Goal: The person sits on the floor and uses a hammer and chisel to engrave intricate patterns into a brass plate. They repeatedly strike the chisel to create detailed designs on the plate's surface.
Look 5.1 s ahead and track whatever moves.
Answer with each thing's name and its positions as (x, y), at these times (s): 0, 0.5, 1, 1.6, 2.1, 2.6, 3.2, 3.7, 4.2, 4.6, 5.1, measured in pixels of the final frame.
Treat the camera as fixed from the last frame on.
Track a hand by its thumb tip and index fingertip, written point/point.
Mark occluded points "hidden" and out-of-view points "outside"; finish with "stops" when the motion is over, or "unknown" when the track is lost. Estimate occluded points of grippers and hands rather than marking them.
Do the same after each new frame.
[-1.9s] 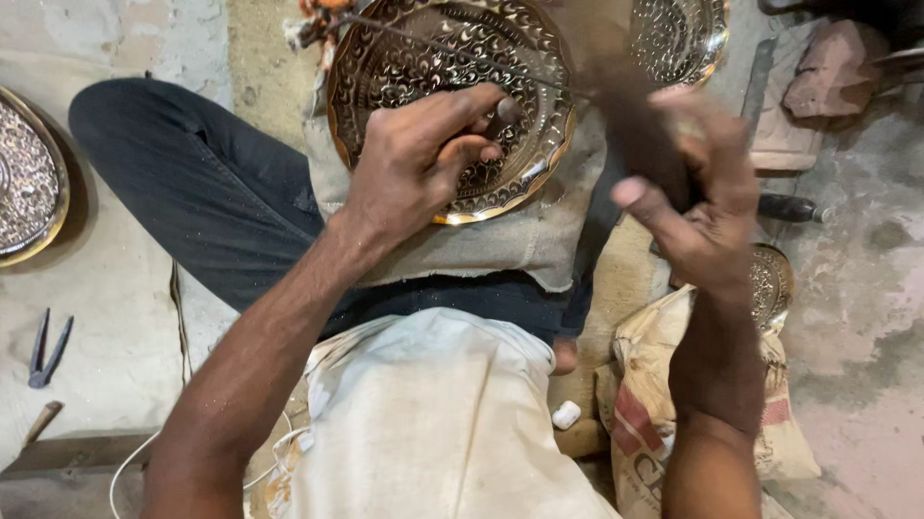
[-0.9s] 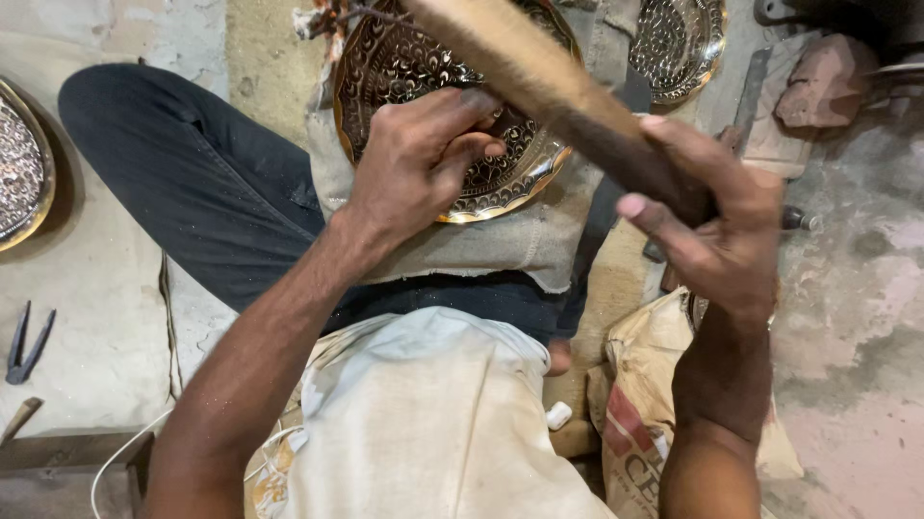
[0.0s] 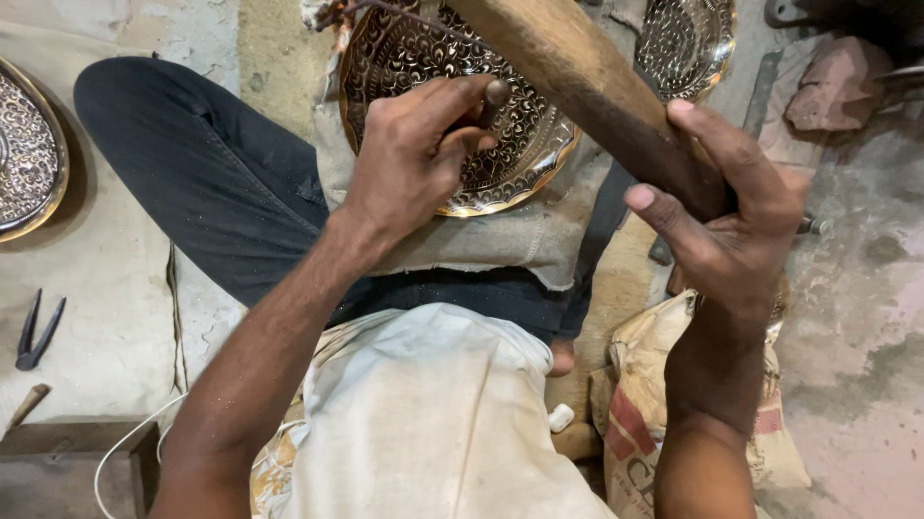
long wooden mallet stick: (585, 79) (543, 88) (675, 55) (635, 56) (667, 54) (654, 58) outside outside (597, 29) (494, 114) (442, 96)
small metal engraving chisel: (491, 104) (487, 112) (505, 90) (507, 84) (508, 83) (513, 85) (325, 152) (341, 256) (362, 387) (404, 161) (401, 164)
left hand: (485, 125)/(500, 82) (477, 123)/(489, 116) (502, 123)/(506, 73) (492, 111)/(505, 56) (501, 113)/(508, 66) (488, 109)/(511, 58) (399, 187)/(378, 146) outside (424, 363)/(415, 295) (420, 179)/(418, 142) (418, 178)/(418, 150)
right hand: (627, 194)/(686, 117) (635, 180)/(682, 108) (656, 152)/(725, 50) (659, 151)/(707, 64) (650, 159)/(698, 78) (649, 150)/(713, 54) (577, 108)/(630, 79) (540, 150)/(578, 126) (547, 176)/(582, 150) (565, 226)/(590, 134) (538, 187)/(513, 101)

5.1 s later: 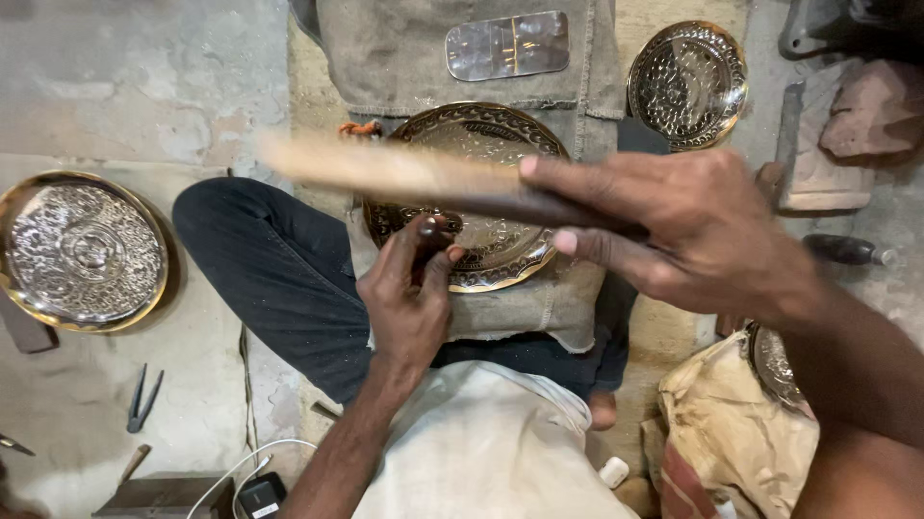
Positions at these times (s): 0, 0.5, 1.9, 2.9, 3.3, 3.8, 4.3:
long wooden mallet stick: (455, 185) (418, 145) (478, 155) (496, 145) (532, 133) (502, 190) (515, 191)
small metal engraving chisel: (429, 238) (428, 237) (470, 223) (474, 218) (477, 217) (478, 225) (487, 225)
left hand: (445, 248)/(443, 225) (444, 247)/(439, 223) (467, 243)/(477, 216) (472, 237)/(476, 209) (470, 236)/(478, 208) (476, 237)/(483, 201) (489, 241)/(491, 212)
right hand: (551, 255)/(519, 181) (547, 236)/(517, 169) (571, 249)/(570, 168) (597, 250)/(609, 167) (598, 250)/(601, 173) (601, 256)/(604, 180) (609, 273)/(615, 199)

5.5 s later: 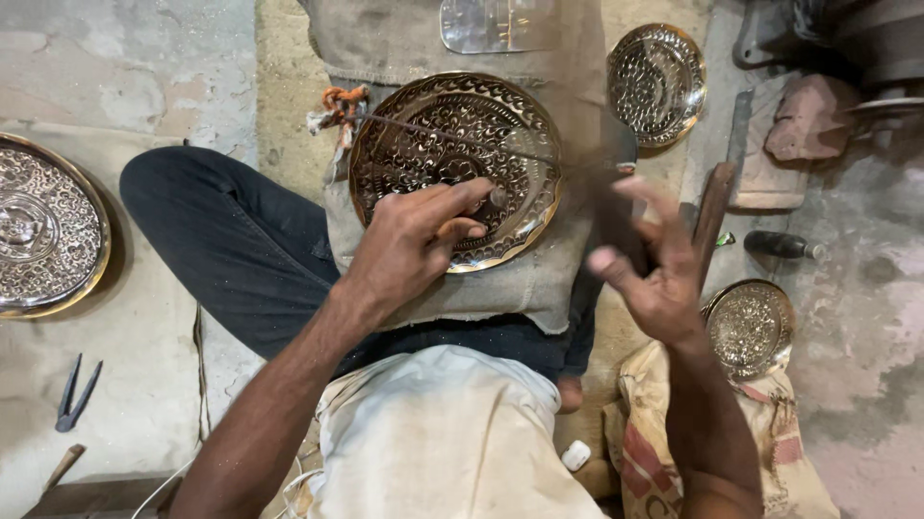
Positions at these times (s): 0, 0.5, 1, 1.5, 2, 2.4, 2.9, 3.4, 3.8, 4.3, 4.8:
long wooden mallet stick: (589, 137) (513, 184) (525, 174) (675, 119) (649, 81) (457, 61) (430, 91) (400, 60) (419, 91) (423, 85) (407, 69)
small metal engraving chisel: (491, 203) (476, 209) (486, 205) (426, 159) (422, 132) (427, 124) (410, 143) (415, 124) (404, 137) (403, 132) (417, 128)
left hand: (473, 227)/(484, 187) (457, 227)/(485, 185) (463, 227)/(485, 193) (451, 184)/(451, 153) (434, 154)/(447, 112) (435, 144)/(436, 110) (433, 140)/(433, 113) (432, 142)/(430, 108) (427, 140)/(425, 105) (422, 137)/(424, 108) (426, 144)/(426, 110)
right hand: (599, 253)/(634, 180) (584, 262)/(605, 200) (578, 267)/(602, 199) (604, 240)/(641, 209) (590, 168)/(631, 140) (576, 109)/(584, 89) (572, 95)/(583, 77) (586, 107)/(590, 87) (577, 106)/(569, 79) (581, 114)/(572, 90) (570, 122)/(564, 91)

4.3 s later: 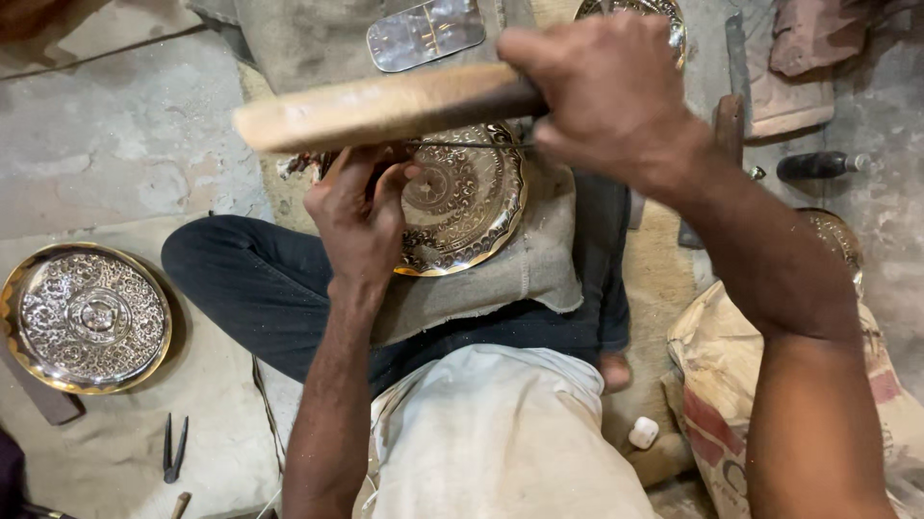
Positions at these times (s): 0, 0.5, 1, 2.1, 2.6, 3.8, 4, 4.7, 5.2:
long wooden mallet stick: (393, 108) (373, 98) (369, 72) (568, 46) (279, 119) (380, 134) (357, 126) (362, 138) (402, 149)
small metal engraving chisel: (387, 156) (398, 148) (403, 147) (373, 155) (372, 190) (368, 189) (370, 186) (372, 190) (369, 206)
left hand: (406, 155)/(399, 128) (411, 161)/(401, 130) (406, 171)/(406, 137) (397, 163)/(383, 134) (401, 176)/(381, 160) (399, 171)/(382, 155) (394, 174)/(373, 145) (387, 178)/(390, 155) (390, 191)/(383, 171)
right hand: (550, 90)/(533, 70) (541, 101)/(524, 74) (539, 107)/(528, 90) (530, 124)/(553, 78) (501, 136)/(486, 78) (524, 89)/(510, 69) (531, 95)/(496, 51) (518, 112)/(519, 90) (534, 144)/(523, 104)

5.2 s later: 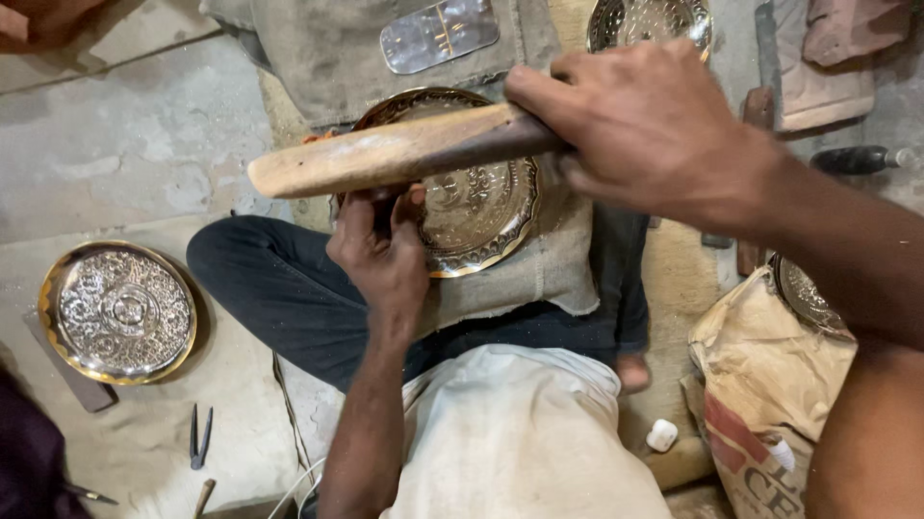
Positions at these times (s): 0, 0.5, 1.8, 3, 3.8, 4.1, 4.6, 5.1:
long wooden mallet stick: (416, 148) (380, 159) (387, 153) (543, 48) (460, 84) (507, 79) (560, 74) (544, 80)
small metal engraving chisel: (384, 206) (379, 208) (382, 203) (372, 137) (423, 132) (428, 130) stops
left hand: (404, 191)/(398, 171) (402, 187)/(386, 170) (410, 185)/(391, 164) (419, 163)/(397, 117) (425, 153)/(426, 117) (428, 146)/(433, 119) (428, 149)/(431, 120) (420, 147)/(434, 116)
right hand: (550, 143)/(539, 102) (487, 204)/(433, 131) (482, 202)/(444, 128) (523, 132)/(554, 101) (538, 180)/(543, 93) (540, 173)/(561, 76) (553, 172)/(577, 75) (562, 178)/(579, 108)

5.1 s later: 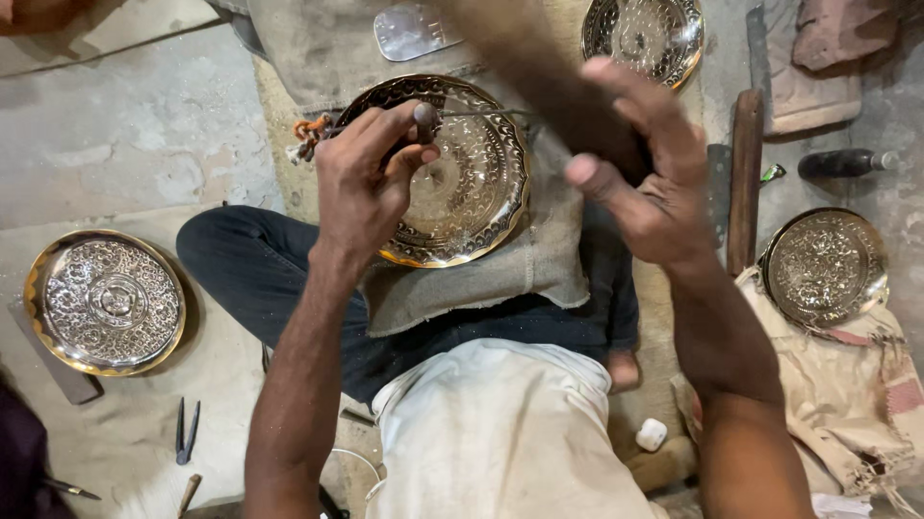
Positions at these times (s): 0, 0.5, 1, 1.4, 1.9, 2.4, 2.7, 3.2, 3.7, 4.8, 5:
long wooden mallet stick: (537, 72) (522, 71) (463, 109) (467, 84) (432, 76) (445, 105) (445, 87) (460, 87) (464, 91) (466, 114) (527, 85)
small metal engraving chisel: (424, 121) (427, 121) (420, 136) (418, 130) (423, 127) (422, 142) (426, 132) (427, 126) (429, 128) (421, 149) (355, 146)
left hand: (415, 141)/(429, 109) (419, 141)/(430, 117) (424, 142)/(433, 115) (434, 149)/(432, 118) (440, 145)/(434, 118) (436, 144)/(433, 106) (438, 143)/(438, 114) (433, 136)/(443, 110) (429, 141)/(443, 106) (434, 145)/(441, 122) (410, 157)/(396, 133)
right hand: (554, 170)/(571, 99) (552, 178)/(568, 97) (554, 195)/(558, 121) (561, 185)/(579, 92) (544, 157)/(558, 60) (547, 172)/(555, 96) (548, 169)/(561, 82) (558, 168)/(572, 78) (551, 177)/(565, 98) (563, 200)/(573, 122) (575, 187)/(605, 95)

